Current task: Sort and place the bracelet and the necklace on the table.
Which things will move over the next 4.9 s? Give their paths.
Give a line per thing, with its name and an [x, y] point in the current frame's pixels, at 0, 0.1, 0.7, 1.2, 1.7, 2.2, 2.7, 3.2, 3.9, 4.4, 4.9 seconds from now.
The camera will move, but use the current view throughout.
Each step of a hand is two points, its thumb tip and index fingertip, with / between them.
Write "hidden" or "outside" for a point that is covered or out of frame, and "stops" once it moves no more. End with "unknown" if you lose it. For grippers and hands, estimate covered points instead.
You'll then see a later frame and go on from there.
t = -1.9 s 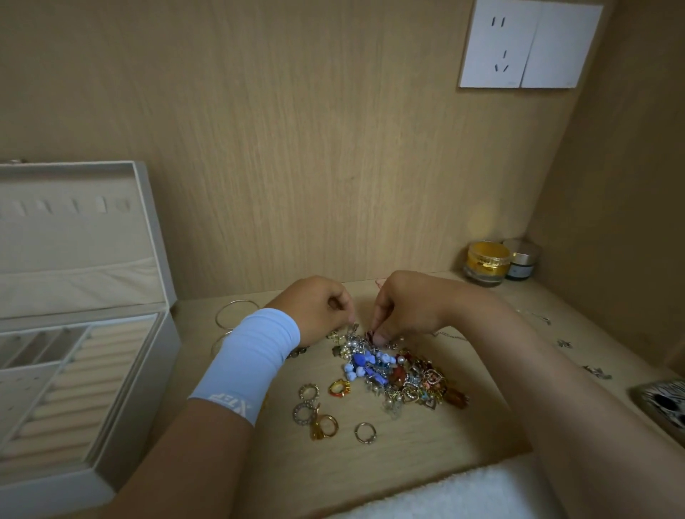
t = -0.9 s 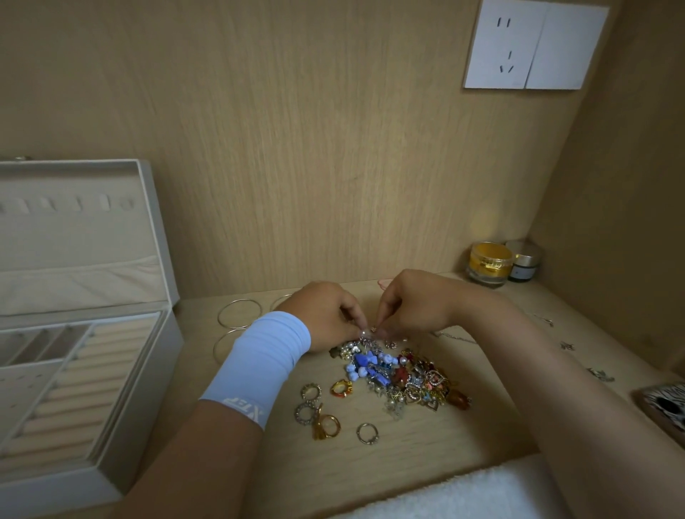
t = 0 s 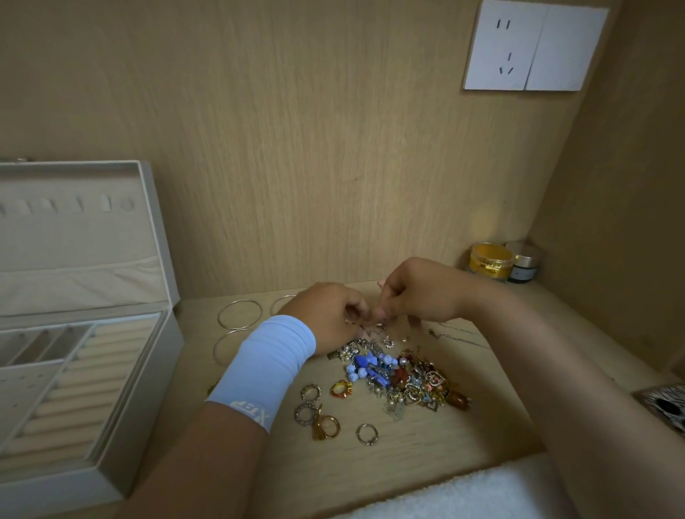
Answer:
thin silver pendant necklace: [377, 326] [378, 325] [383, 309] [367, 316] [381, 282] [366, 294] [378, 281] [394, 243] [369, 324] [355, 297] [353, 288]
red bow pearl earring: [363, 336] [363, 336] [363, 336] [363, 336] [363, 336] [363, 336] [363, 336] [383, 336] [331, 308] [333, 299] [336, 277]
left hand: [364, 329]/[372, 319] [371, 330]/[376, 319] [367, 293]/[370, 304] [363, 292]/[361, 307] [372, 256]/[392, 261] [354, 266]/[367, 266] [361, 275]/[371, 277] [387, 283]/[406, 285] [322, 318]/[358, 306] [325, 305]/[346, 288] [330, 297]/[338, 266]
right hand: [375, 313]/[384, 318] [374, 306]/[382, 312] [377, 287]/[377, 299] [387, 313]/[371, 331] [380, 262]/[367, 283] [386, 302]/[386, 316] [388, 258]/[385, 266] [400, 189]/[390, 194] [387, 335]/[391, 339] [349, 281]/[335, 291] [347, 281]/[346, 284]

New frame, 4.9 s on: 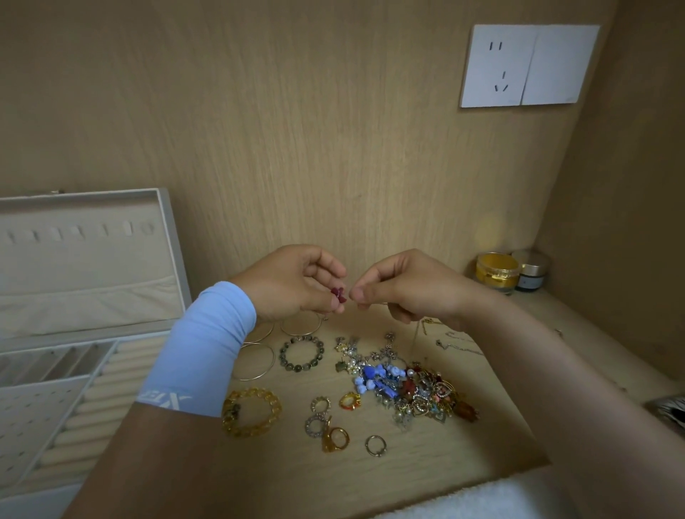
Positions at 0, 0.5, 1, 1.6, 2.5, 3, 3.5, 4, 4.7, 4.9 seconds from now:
thin silver pendant necklace: [359, 302] [399, 324] [406, 320] [412, 324] [414, 331] [362, 277] [402, 311] [358, 283] [360, 302] [360, 299]
red bow pearl earring: [339, 293] [339, 281] [356, 277] [353, 276] [339, 293] [344, 272] [347, 263] [347, 262] [338, 265] [340, 258]
left hand: [336, 311]/[344, 280] [332, 290]/[344, 274] [355, 291]/[360, 263] [349, 270]/[363, 263] [340, 280]/[356, 274] [341, 269]/[348, 264] [342, 259]/[358, 263] [343, 264]/[348, 265] [340, 262]/[337, 265] [340, 257]/[338, 260]
right hand: [352, 295]/[352, 297] [356, 261]/[350, 268] [365, 249]/[359, 255] [366, 253]/[364, 259] [361, 295]/[357, 304] [362, 266]/[360, 279] [369, 245]/[358, 262] [339, 277]/[347, 251] [347, 266]/[338, 269] [351, 258]/[347, 264]

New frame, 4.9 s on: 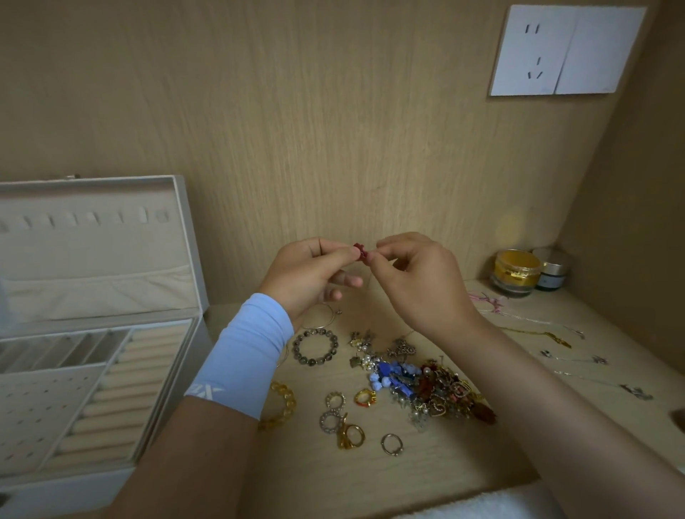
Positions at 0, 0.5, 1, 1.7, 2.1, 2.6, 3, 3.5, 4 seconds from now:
thin silver pendant necklace: [378, 294] [373, 278] [415, 321] [409, 318] [403, 305] [428, 303] [468, 306] [461, 217] [405, 226]
red bow pearl earring: [361, 253] [354, 258] [362, 267] [364, 272] [357, 277] [385, 356] [385, 371] stops
left hand: [359, 251]/[356, 254] [350, 249]/[356, 256] [368, 254]/[368, 266] [358, 278]/[365, 270] [347, 281]/[355, 274] [383, 351]/[395, 349] [408, 276]/[407, 261] [412, 162]/[424, 170] [336, 159]/[336, 160]
right hand: [370, 252]/[365, 259] [367, 260]/[361, 269] [369, 259]/[364, 263] [369, 262]/[368, 274] [381, 254]/[384, 275] [408, 225]/[413, 254] [409, 220]/[412, 244] [402, 235]/[389, 249] [428, 270]/[424, 288]

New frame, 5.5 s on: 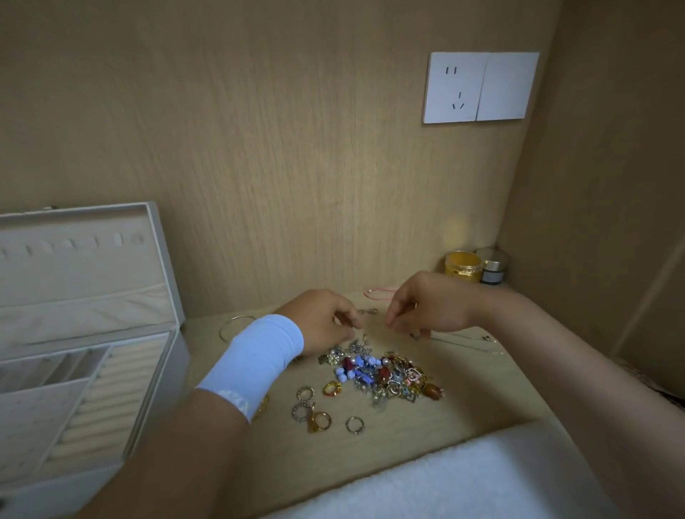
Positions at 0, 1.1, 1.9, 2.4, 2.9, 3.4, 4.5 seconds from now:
gold chain necklace with pendant: [412, 375] [412, 375] [411, 373] [387, 325] [373, 328] [377, 349] [346, 326]
left hand: [355, 330]/[363, 327] [412, 348]/[407, 323] [365, 356]/[372, 348] [382, 318]/[388, 308] [345, 284]/[351, 292] [375, 270]/[378, 278] [284, 239]/[293, 246]
right hand: [398, 324]/[390, 326] [401, 327]/[399, 315] [411, 356]/[412, 363] [390, 277]/[388, 287] [379, 297]/[378, 302] [386, 333]/[385, 336] [366, 330]/[355, 346]

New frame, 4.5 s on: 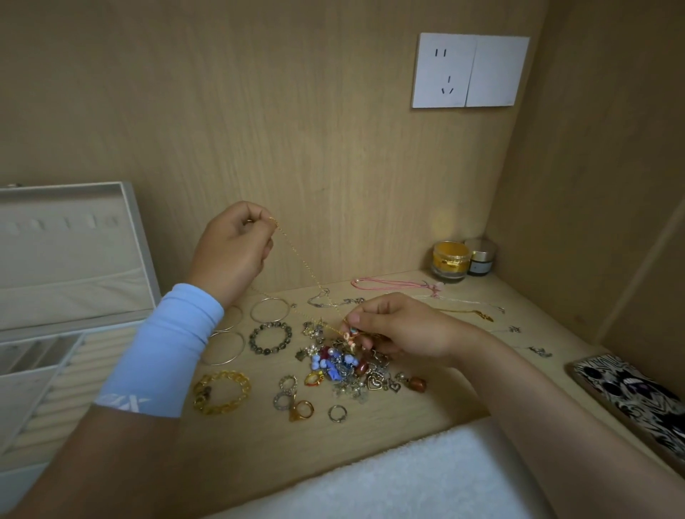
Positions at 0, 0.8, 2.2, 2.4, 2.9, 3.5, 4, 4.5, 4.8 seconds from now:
gold chain necklace with pendant: [332, 316] [357, 326] [497, 373] [503, 377] [473, 368] stops
left hand: [266, 222]/[274, 229] [315, 208]/[315, 222] [443, 344]/[446, 345] [441, 345]/[447, 350] [388, 305]/[401, 303] [320, 328]/[328, 319] [344, 329]/[351, 323] [301, 332]/[313, 332] [304, 399]/[306, 392]
right hand: [350, 318]/[339, 334] [372, 285]/[370, 309] [508, 359]/[511, 360] [528, 370]/[506, 371] [454, 319]/[439, 323] [371, 337]/[363, 338] [411, 366]/[397, 347] [371, 359]/[364, 339] [339, 415]/[335, 415]

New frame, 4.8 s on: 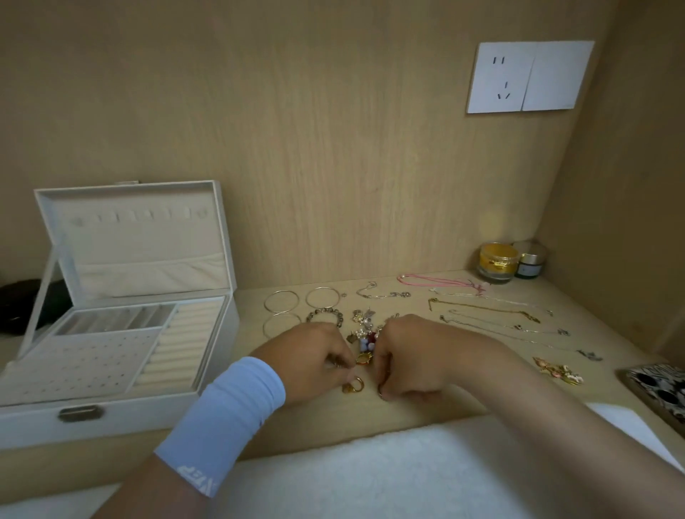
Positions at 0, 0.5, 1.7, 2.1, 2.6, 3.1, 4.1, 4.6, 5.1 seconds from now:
red bow pearl earring: [373, 337] [373, 337] [373, 337] [358, 347] hidden hidden [349, 347] stops
blue bead cluster earring: [369, 345] [369, 345] [369, 345] [368, 353] [349, 358] stops
blue bead cluster earring: [397, 345] [397, 345] [397, 345] [397, 345] [397, 345] [386, 356] [379, 323] [382, 351] [382, 351]
fine silver chain: hidden hidden hidden hidden [378, 340] [370, 341] [386, 286] [367, 281] [361, 242]
left hand: [356, 374]/[357, 369] [340, 369]/[343, 366] [374, 320]/[385, 307] [378, 361]/[380, 349] [371, 338]/[375, 333] [368, 328]/[373, 327] [384, 273]/[392, 282] [367, 248]/[374, 258] [324, 197]/[325, 206]
right hand: [387, 390]/[384, 390] [362, 361]/[358, 362] [411, 329]/[400, 317] [408, 335]/[408, 329] [398, 340]/[387, 337] [390, 349]/[388, 343] [391, 272]/[394, 280] [388, 269]/[379, 281] [388, 264]/[407, 282]

